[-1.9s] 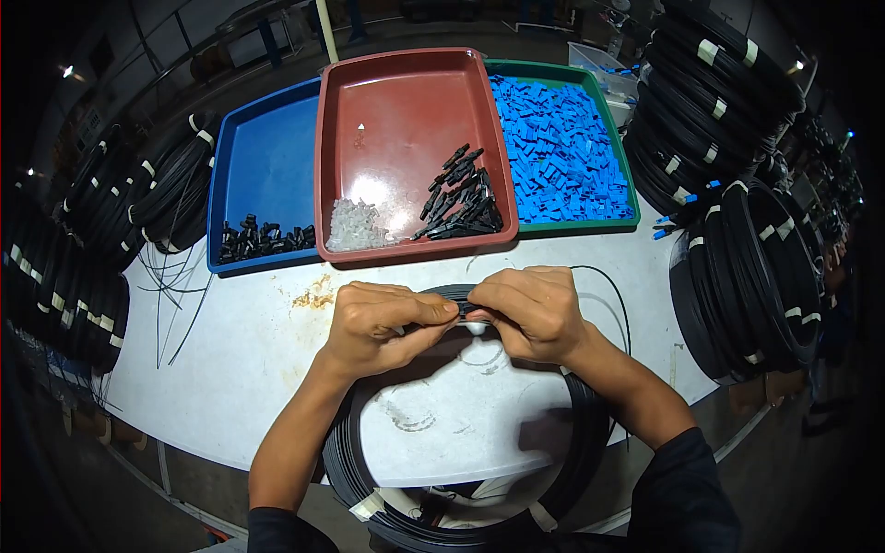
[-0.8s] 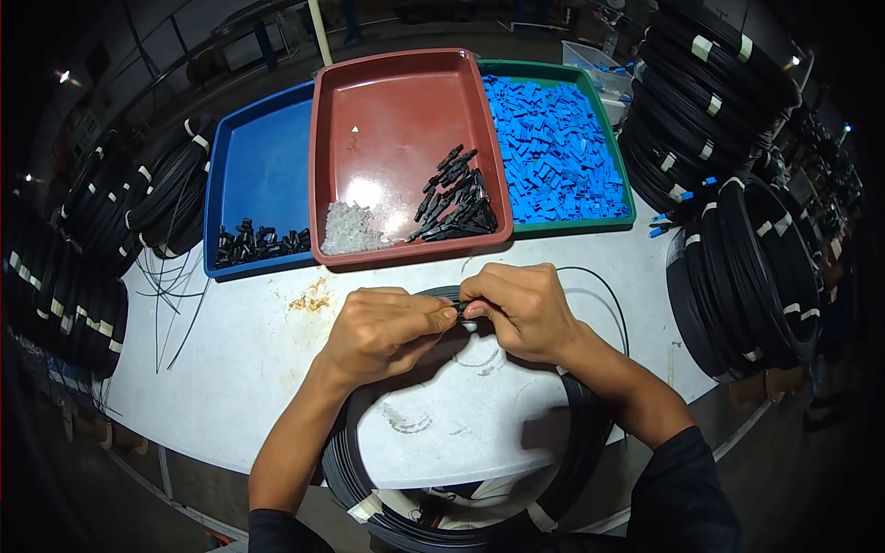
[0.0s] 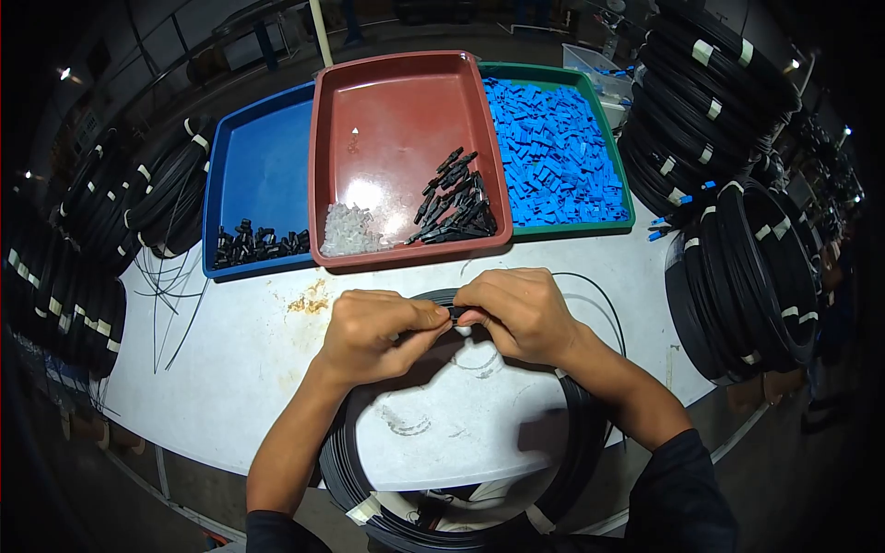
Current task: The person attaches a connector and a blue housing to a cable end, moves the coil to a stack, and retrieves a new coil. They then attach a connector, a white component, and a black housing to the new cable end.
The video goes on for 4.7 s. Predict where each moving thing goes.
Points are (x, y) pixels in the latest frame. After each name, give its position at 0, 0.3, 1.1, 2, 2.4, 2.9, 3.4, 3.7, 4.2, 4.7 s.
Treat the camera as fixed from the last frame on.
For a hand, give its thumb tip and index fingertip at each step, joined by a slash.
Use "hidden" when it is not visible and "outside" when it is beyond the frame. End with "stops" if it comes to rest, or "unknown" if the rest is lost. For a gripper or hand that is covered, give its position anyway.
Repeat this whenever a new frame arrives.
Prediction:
left hand: (442, 327)/(440, 317) (448, 332)/(450, 325) (440, 324)/(440, 322) (443, 333)/(442, 326) (438, 321)/(438, 320) (445, 329)/(442, 328) (437, 329)/(435, 316) (447, 321)/(447, 321) (444, 318)/(420, 243) (447, 325)/(439, 296)

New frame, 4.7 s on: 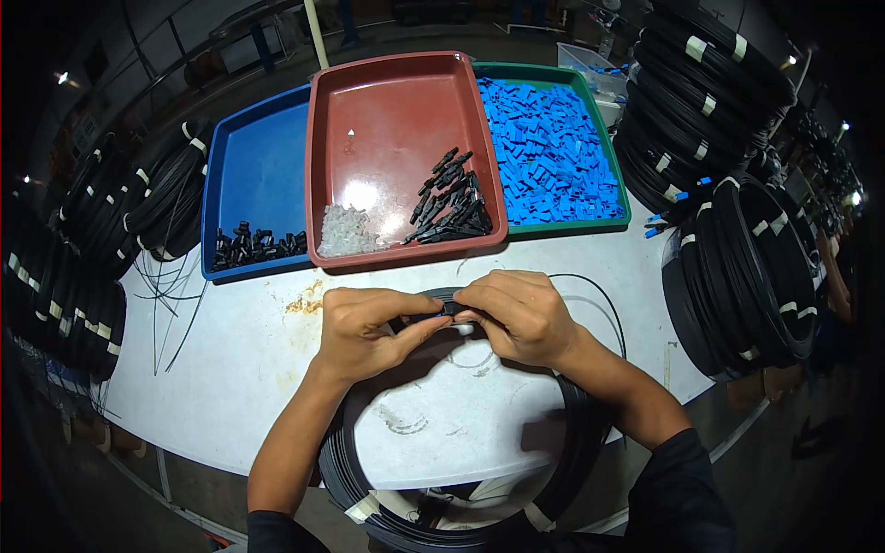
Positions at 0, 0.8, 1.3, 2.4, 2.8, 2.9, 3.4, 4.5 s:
black cable coil with white tape: (462, 419) (461, 420) (462, 420) (462, 420) (458, 424) (456, 432) (457, 436) (442, 413)
blue connector housing: (423, 311) (425, 311) (427, 312) (435, 295) (438, 282) (430, 285) (411, 292) (423, 296)
left hand: (442, 323)/(433, 295) (440, 319)/(404, 228) (438, 320)/(414, 236) (428, 318)/(398, 234) (440, 532)/(442, 486) outside/(478, 526) (491, 541)/(520, 537) outside/(256, 393)
right hand: (466, 312)/(464, 299) (461, 307)/(460, 282) (465, 307)/(461, 287) (480, 291)/(470, 279) (496, 279)/(486, 270) (491, 284)/(481, 275) (620, 377)/(610, 357) (584, 391)/(642, 315)

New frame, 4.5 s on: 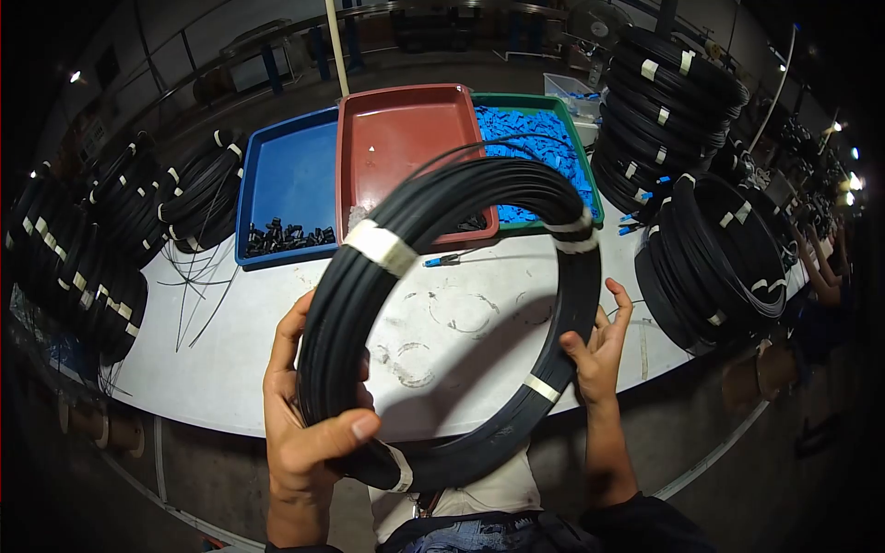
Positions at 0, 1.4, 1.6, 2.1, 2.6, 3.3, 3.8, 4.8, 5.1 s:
black cable coil with white tape: (451, 325) (455, 387) (455, 392) (454, 385) (458, 381) (457, 374) (457, 377) stops
blue connector housing: (434, 263) hidden (599, 381) (606, 344) (611, 307) hidden hidden hidden (656, 333)
left hand: (372, 412)/(321, 295) (371, 452)/(328, 412) (374, 449)/(333, 411) (368, 428)/(325, 389) (377, 427)/(336, 385) (406, 439)/(337, 392) (388, 444)/(350, 383) (362, 422)/(347, 354) (359, 417)/(345, 348)
right hand: (560, 332)/(606, 280) (542, 282)/(531, 284) (538, 294)/(535, 298) (573, 260)/(577, 240) (529, 247)/(507, 228) (484, 187)/(486, 169) (423, 232)/(422, 229) (410, 253)/(413, 251) (432, 249)/(433, 245)

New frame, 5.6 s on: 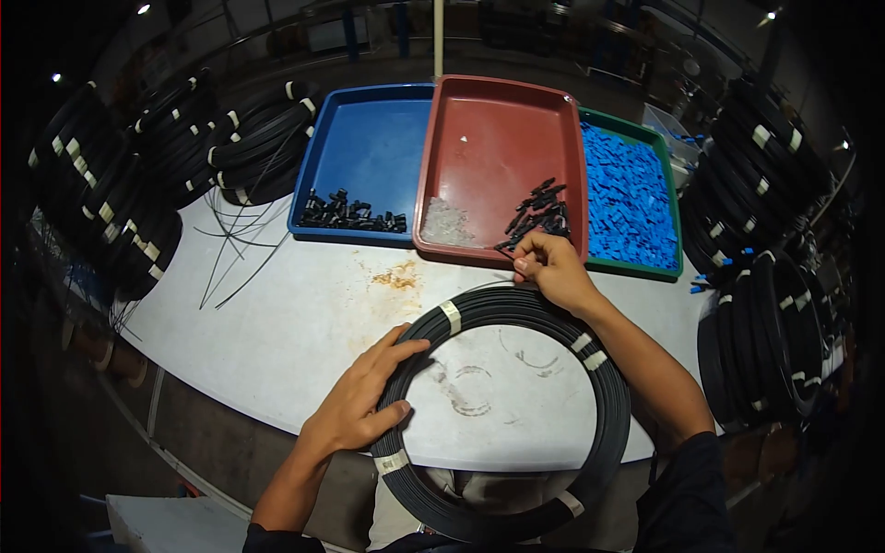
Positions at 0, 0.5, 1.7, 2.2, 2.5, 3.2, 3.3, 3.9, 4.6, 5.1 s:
black cable coil with white tape: (501, 409) (491, 395) (478, 382) (481, 388) (489, 396) (506, 410) (509, 410) (527, 409) (534, 394) (534, 393)
small black connector cap: hidden hidden hidden hidden (340, 169) (478, 216) (482, 216) (512, 248) (525, 275) (524, 282)
left hand: (408, 413)/(418, 341) (327, 247)/(329, 239) (332, 201)/(343, 191) (333, 198)/(341, 189) (342, 173)/(345, 162) (469, 218)/(468, 204) (480, 224)/(477, 211) (507, 255)/(507, 241) (517, 283)/(520, 267) (518, 290)/(523, 275)
right hand: (514, 261)/(516, 262) (514, 283)/(515, 278) (514, 287)/(515, 280) (513, 285)/(514, 280) (516, 283)/(518, 278) (557, 263)/(558, 267) (557, 266)/(558, 270) (565, 262)/(566, 264) (562, 283)/(564, 281) (561, 287)/(561, 283)

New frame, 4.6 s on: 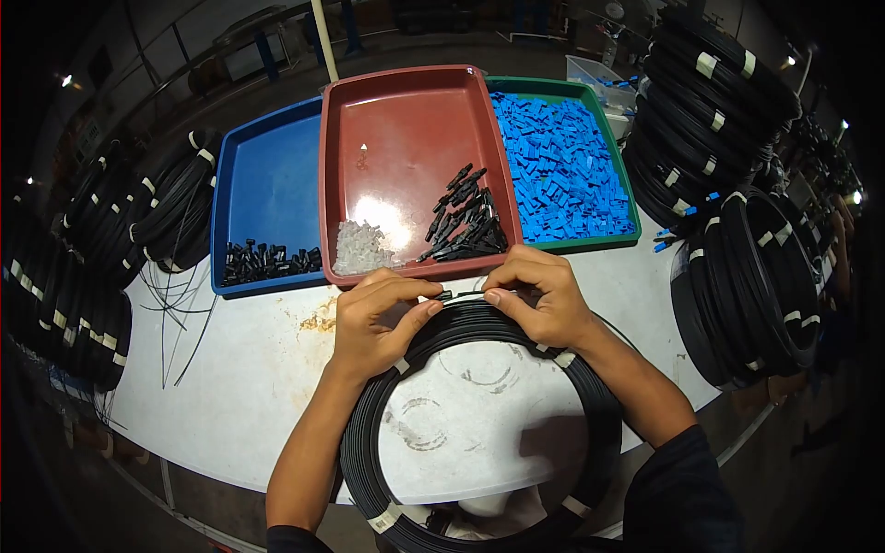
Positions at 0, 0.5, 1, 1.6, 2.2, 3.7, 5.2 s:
black cable coil with white tape: (481, 426) (481, 425) (482, 424) (483, 428) (486, 428) (482, 403) (481, 434)
small black connector cap: (442, 296) (443, 303) (462, 309) (465, 317) (464, 319) hidden hidden
long black connector body: hidden hidden hidden hidden hidden (476, 217) (435, 293)
left hand: (436, 307)/(434, 289) (439, 314)/(440, 296) (453, 326)/(455, 308) (451, 323)/(450, 313) (452, 325)/(450, 317) (473, 226)/(471, 212) (436, 304)/(428, 282)
right hand: (489, 294)/(491, 292) (488, 299)/(488, 295) (483, 312)/(484, 305) (474, 327)/(468, 305) (473, 328)/(469, 312) (478, 324)/(475, 316) (479, 320)/(476, 308)

